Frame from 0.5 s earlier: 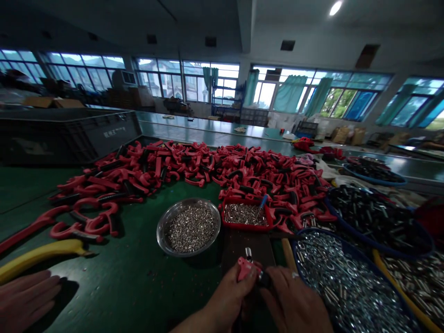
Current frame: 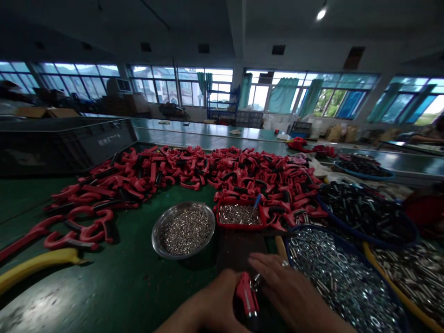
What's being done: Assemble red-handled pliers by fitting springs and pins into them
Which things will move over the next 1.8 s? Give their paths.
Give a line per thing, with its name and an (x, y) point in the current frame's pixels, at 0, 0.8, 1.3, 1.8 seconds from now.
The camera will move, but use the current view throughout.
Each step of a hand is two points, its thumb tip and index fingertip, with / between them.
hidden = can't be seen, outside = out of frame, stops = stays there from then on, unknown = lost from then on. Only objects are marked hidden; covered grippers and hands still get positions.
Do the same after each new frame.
red plier handle with spring: (246, 294) (241, 260) (241, 260) (243, 264)
wooden-handled hammer: (282, 251) hidden hidden (291, 273)
left hand: outside/(248, 293) (238, 218)/(236, 215) (235, 207)/(234, 208) (249, 254)/(248, 253)

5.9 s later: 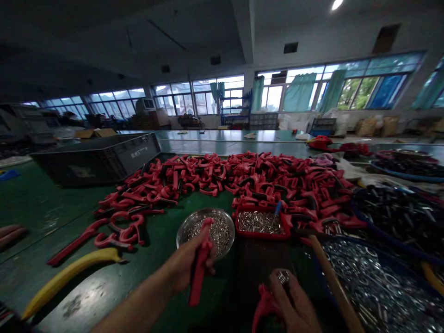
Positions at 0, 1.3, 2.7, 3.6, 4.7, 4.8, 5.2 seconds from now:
red plier handle with spring: (266, 302) (252, 319) (254, 302) (263, 282) (259, 269) (259, 269) (263, 282)
red plier handle with curved jaw: (201, 261) (254, 292) (257, 278) (266, 267) (262, 279) (262, 279) (267, 271)
left hand: (208, 228)/(211, 245) (252, 282)/(262, 300) outside/(254, 252) (275, 321)/(265, 251) (255, 217)/(256, 219) (262, 230)/(261, 233) (263, 266)/(263, 264)
right hand: (273, 287)/(269, 281) (261, 311)/(251, 290) (263, 284)/(252, 276) (256, 222)/(258, 219) (266, 224)/(266, 224) (274, 233)/(271, 232) (295, 275)/(291, 280)

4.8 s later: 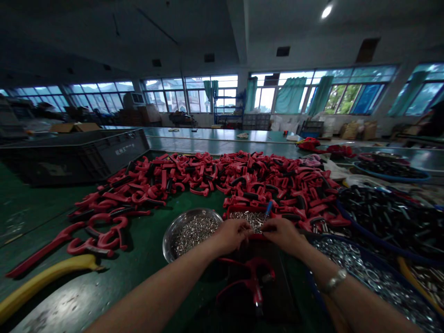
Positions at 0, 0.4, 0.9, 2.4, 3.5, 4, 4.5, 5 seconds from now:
red plier handle with spring: (248, 270) (252, 284) (253, 283) (254, 291) (260, 296) (259, 295) (258, 295) (253, 295)
red plier handle with curved jaw: (250, 281) (256, 272) (256, 271) (257, 272) (265, 273) (265, 273) (254, 274) (264, 291)
wooden-handled hammer: (336, 313) (336, 313) (336, 313) (336, 313) (334, 286) (348, 291) (361, 296) (346, 281)
left hand: (252, 230)/(251, 234) (252, 268)/(252, 266) (257, 262)/(253, 261) (263, 322)/(259, 255) outside/(267, 262) outside/(266, 261) (254, 323)/(255, 281) (256, 314)/(265, 302)
right hand: (264, 233)/(261, 232) (283, 276)/(279, 281) (296, 282)/(285, 280) (276, 269)/(269, 270) outside/(348, 297) unknown

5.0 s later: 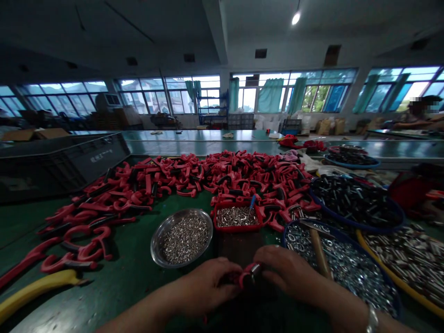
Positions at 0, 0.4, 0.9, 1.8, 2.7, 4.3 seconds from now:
red plier handle with spring: (239, 277) (233, 263) (234, 259) (234, 261) (233, 260) hidden
red plier handle with curved jaw: (248, 273) (243, 280) (244, 279) (243, 277) (242, 276) (237, 295)
blue-handled awl: (253, 202) (253, 202) (253, 199) (257, 251) (251, 249) (229, 243)
left hand: (240, 291)/(248, 280) (226, 264)/(230, 263) (233, 265)/(231, 245) (230, 265)/(225, 244) stops
right hand: (265, 272)/(252, 262) (250, 257)/(249, 257) (249, 202)/(254, 199) (245, 250)/(247, 255) (241, 256)/(242, 253) (234, 253)/(231, 237)

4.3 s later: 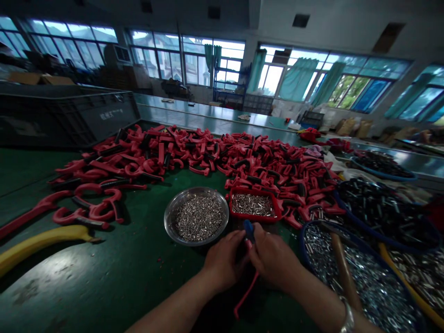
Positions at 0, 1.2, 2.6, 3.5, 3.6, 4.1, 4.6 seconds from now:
red plier handle with spring: hidden (236, 264) (250, 250) (250, 250) (250, 249) (251, 249) (253, 254)
red plier handle with curved jaw: (251, 285) (255, 277) (260, 271) stops
blue-handled awl: (249, 233) (266, 191) stops
left hand: (248, 257)/(246, 233) (198, 217)/(200, 216) (247, 254)/(248, 254) (247, 254)/(248, 253) (248, 254)/(249, 253) (249, 254)/(251, 255) (251, 252)/(252, 252)

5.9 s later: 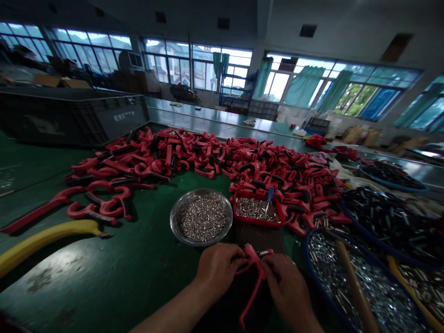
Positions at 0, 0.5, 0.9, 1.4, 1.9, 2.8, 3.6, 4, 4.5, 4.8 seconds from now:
red plier handle with spring: (250, 254) (249, 254) (252, 258) (259, 260) (263, 262) (265, 264) (257, 261) (256, 259) (256, 257) (264, 266)
red plier handle with curved jaw: (259, 278) (258, 280) (258, 282) (260, 280) (264, 278) (268, 275) (267, 277) (263, 276) (265, 273) (267, 275)
left hand: (245, 259)/(247, 259) (239, 260)/(247, 257) (250, 254)/(257, 245) (254, 257)/(269, 241) (258, 257)/(270, 244) (270, 262)/(265, 248) (262, 295)/(256, 250) (261, 289)/(257, 247) (263, 265)/(264, 249) (267, 261)/(271, 260)
right hand: (265, 263)/(261, 263) (267, 268)/(259, 263) (282, 290)/(261, 266) (280, 296)/(265, 269) (283, 297)/(268, 275) (290, 285)/(281, 266) (282, 262)/(274, 267) unknown

